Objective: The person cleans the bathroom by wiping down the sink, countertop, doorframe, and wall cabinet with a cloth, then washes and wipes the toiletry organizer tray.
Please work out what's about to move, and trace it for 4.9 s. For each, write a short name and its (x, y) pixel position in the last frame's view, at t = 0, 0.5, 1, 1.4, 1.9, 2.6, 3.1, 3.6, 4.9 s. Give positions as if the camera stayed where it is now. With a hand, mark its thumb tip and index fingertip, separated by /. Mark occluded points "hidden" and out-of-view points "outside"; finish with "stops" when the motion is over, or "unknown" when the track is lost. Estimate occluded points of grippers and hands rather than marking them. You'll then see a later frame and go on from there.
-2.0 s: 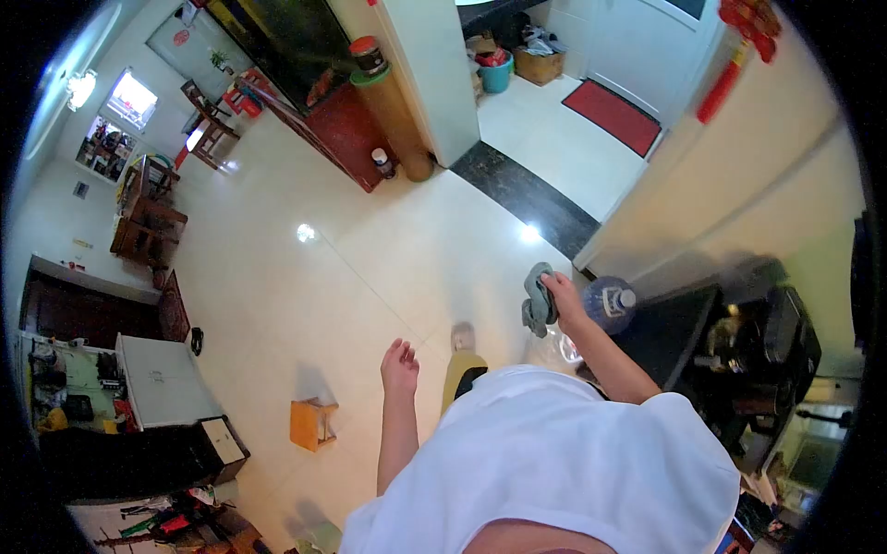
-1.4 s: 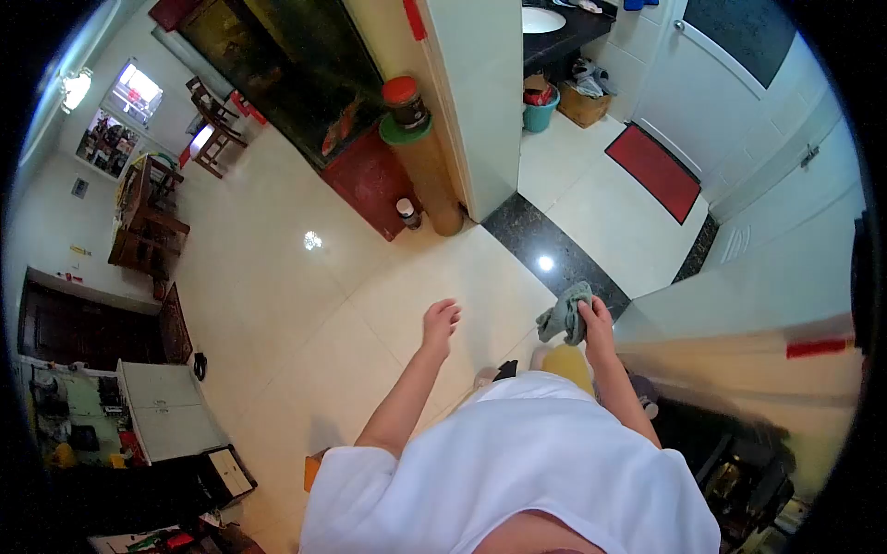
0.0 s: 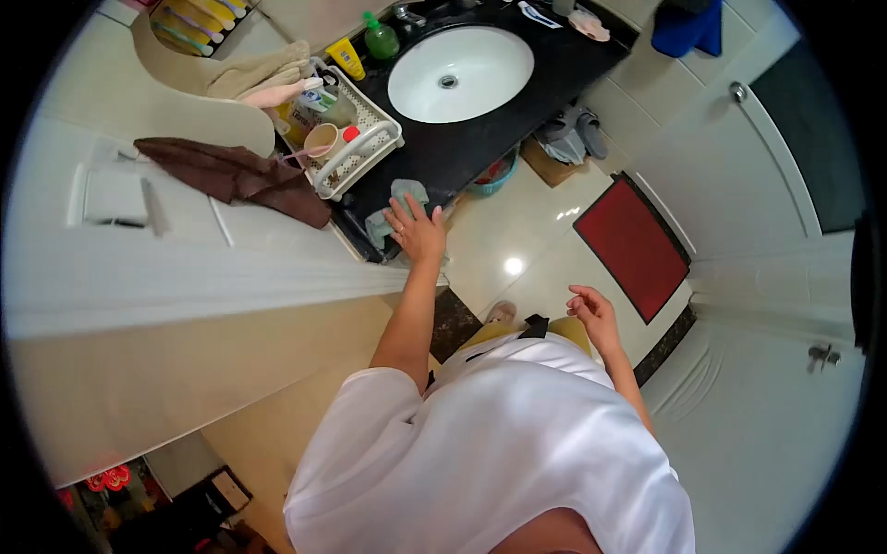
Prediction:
gray-green cleaning cloth: (396, 209) (367, 200) (367, 214) (399, 203) (401, 193) (417, 172) (408, 119) (373, 92) (395, 57)
left hand: (435, 208)/(404, 196) (396, 189)/(366, 193) (396, 199)/(362, 210) (429, 193)/(397, 192) (432, 187)/(403, 181) (448, 172)/(421, 159) (433, 118)/(406, 109) (386, 96)/(363, 89) (403, 59)/(397, 51)
right hand: (576, 303)/(569, 289) (602, 211)/(591, 201) (610, 164)/(598, 158) (557, 78)/(550, 65) (532, 71)/(537, 56) stops

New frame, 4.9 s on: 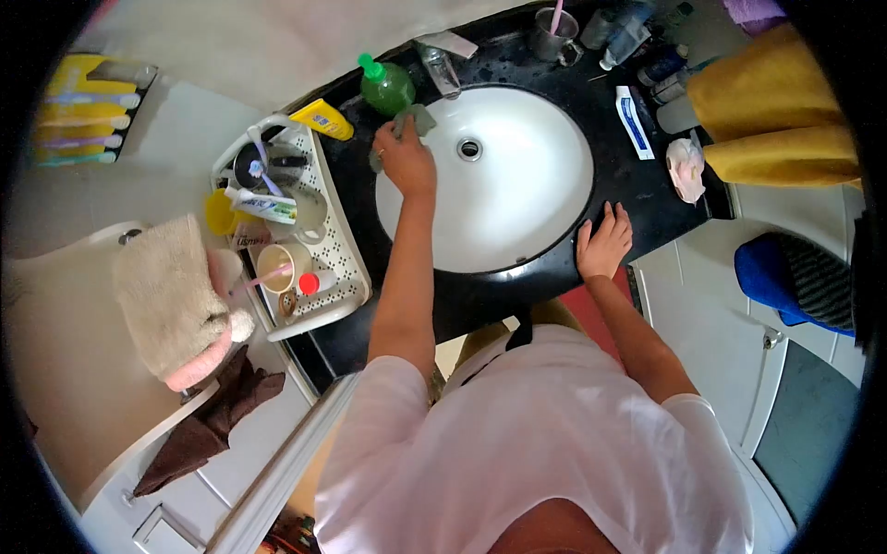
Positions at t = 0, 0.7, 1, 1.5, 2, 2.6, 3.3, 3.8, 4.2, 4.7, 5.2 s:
gray-green cleaning cloth: (403, 130) (420, 106) (419, 93) (410, 106) (469, 74) (449, 44) (511, 93) (483, 58) (588, 99) (593, 241) (415, 276)
left hand: (413, 138)/(410, 119) (418, 115)/(411, 95) (452, 104)/(420, 79) (415, 117)/(404, 101) (472, 89)/(460, 81) (434, 52)/(425, 46) (504, 101)/(500, 91) (517, 75)/(505, 55) (593, 112)/(601, 102) (586, 253)/(588, 255) (438, 298)/(440, 283)

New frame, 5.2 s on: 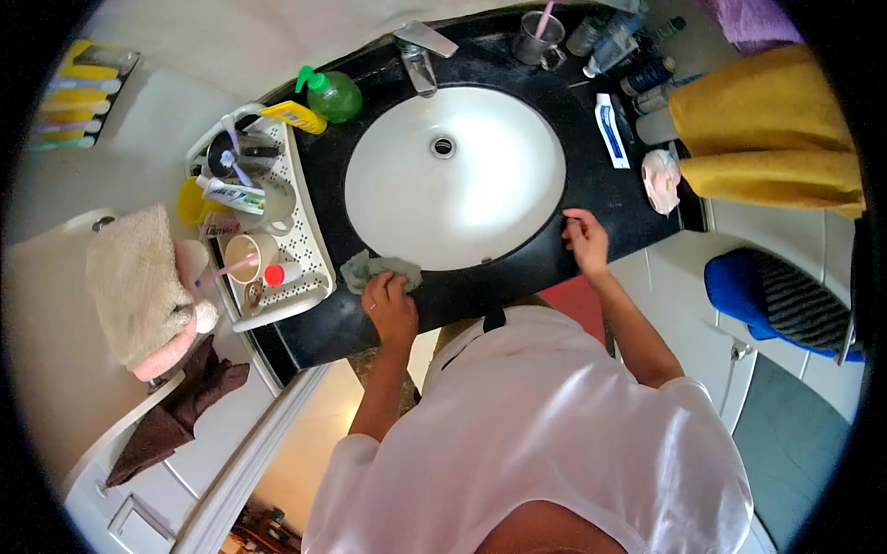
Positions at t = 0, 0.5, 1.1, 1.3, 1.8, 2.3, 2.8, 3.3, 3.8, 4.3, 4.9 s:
gray-green cleaning cloth: (380, 271) (448, 170) (447, 135) (451, 151) (443, 143) (444, 147) (427, 134) (441, 128) (474, 169) (463, 134) (470, 142)
left hand: (402, 295)/(404, 280) (430, 171)/(431, 167) (430, 119)/(429, 119) (430, 127)/(430, 124) (454, 143)/(443, 134) (448, 161)/(442, 151) (445, 142)/(434, 139) (432, 143)/(435, 130) (474, 192)/(475, 169) (468, 146)/(463, 130) (491, 159)/(472, 141)
right hand: (571, 220)/(565, 212) (429, 15)/(435, 21) (547, 183)/(545, 181) stops

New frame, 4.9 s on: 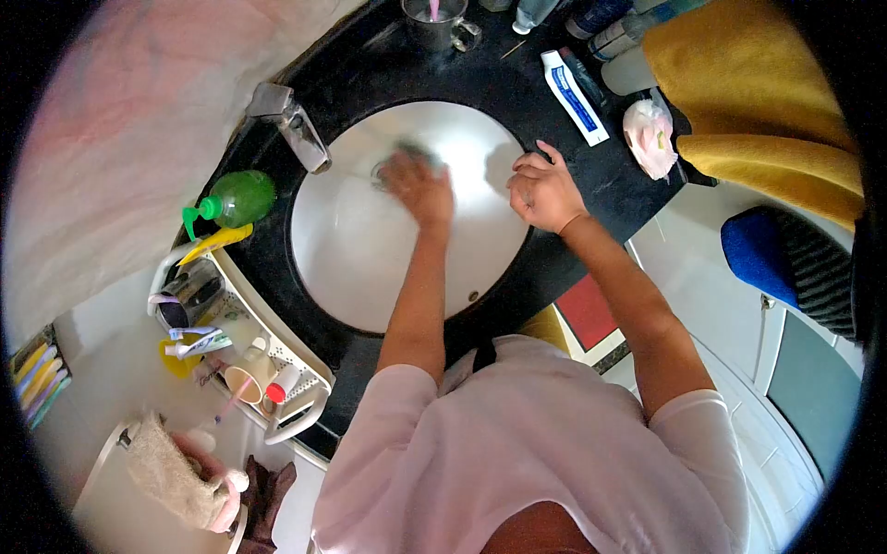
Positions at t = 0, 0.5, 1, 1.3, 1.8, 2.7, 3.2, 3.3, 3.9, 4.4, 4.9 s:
gray-green cleaning cloth: (412, 161) (497, 173) (391, 152) (324, 167) (413, 235) (383, 197) (393, 160) (429, 149) (357, 243) (426, 196) (384, 166)
left hand: (443, 170)/(414, 158) (505, 196)/(488, 163) (390, 172)/(393, 150) (340, 189)/(340, 166) (408, 263)/(414, 234) (398, 216)/(380, 192) (420, 170)/(400, 153) (451, 161)/(430, 142) (380, 265)/(353, 240) (437, 191)/(422, 189) (383, 167)/(378, 169)

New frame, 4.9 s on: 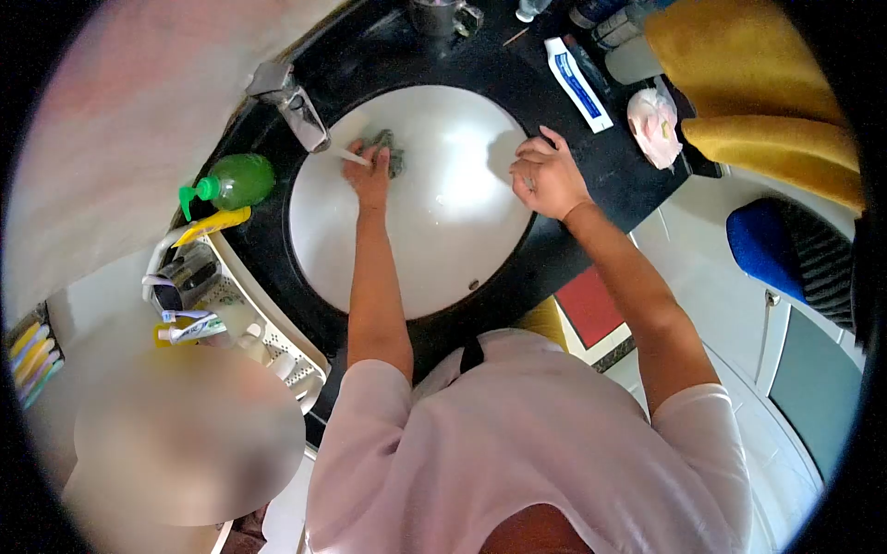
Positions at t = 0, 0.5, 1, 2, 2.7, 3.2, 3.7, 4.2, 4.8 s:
gray-green cleaning cloth: (385, 154) (386, 156) (388, 165) (373, 154) (378, 148) (356, 166) (368, 171) (357, 158) (372, 174)
left hand: (384, 155)/(379, 157) (394, 164)/(377, 149) (384, 173)/(378, 155) (337, 137)/(349, 127) (339, 143)/(356, 135) (333, 159)/(341, 149) (328, 174)/(352, 149) (360, 156)/(364, 155) (330, 201)/(327, 191)
right hand: (519, 175)/(517, 175) (520, 176)/(517, 174) (519, 176)/(518, 175) (519, 176)/(518, 173) (492, 186)/(481, 181) (361, 166)/(351, 167) (325, 190)/(328, 165) (359, 149)/(352, 158) (409, 99)/(396, 115)

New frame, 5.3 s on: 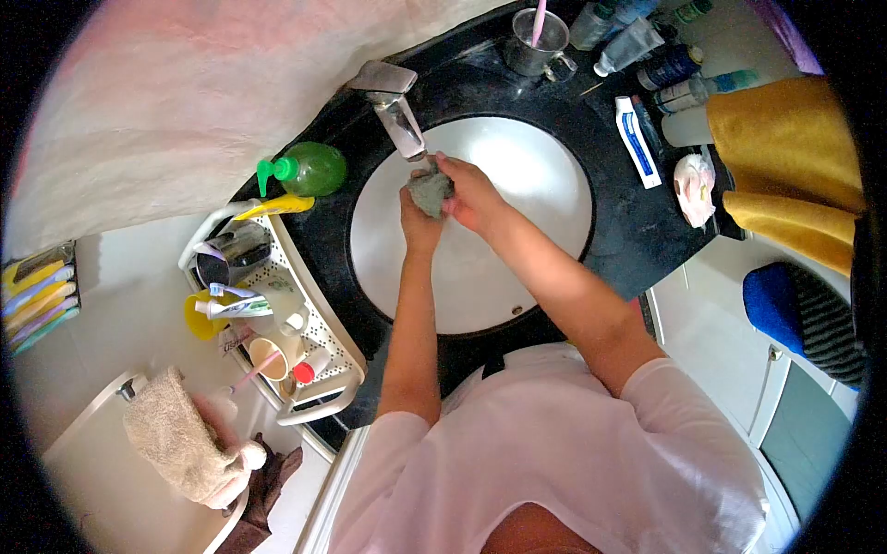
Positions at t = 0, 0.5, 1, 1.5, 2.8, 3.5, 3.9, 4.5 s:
gray-green cleaning cloth: (431, 193) (456, 196) (434, 180) (431, 186) (426, 258) (474, 265) (486, 300) (468, 267)
left hand: (436, 197)/(419, 174) (467, 192)/(460, 191) (419, 163)/(418, 169) (398, 170)/(396, 177) (422, 252)/(405, 226) (463, 305)/(450, 276) (467, 297)/(485, 270) (457, 258)/(456, 245)
right hand: (449, 150)/(427, 157) (448, 164)/(434, 179) (440, 156)/(429, 163) (442, 157)/(437, 160) (455, 271)/(447, 197) (469, 274)/(455, 252) (469, 327)/(462, 307) (456, 308)/(457, 284)

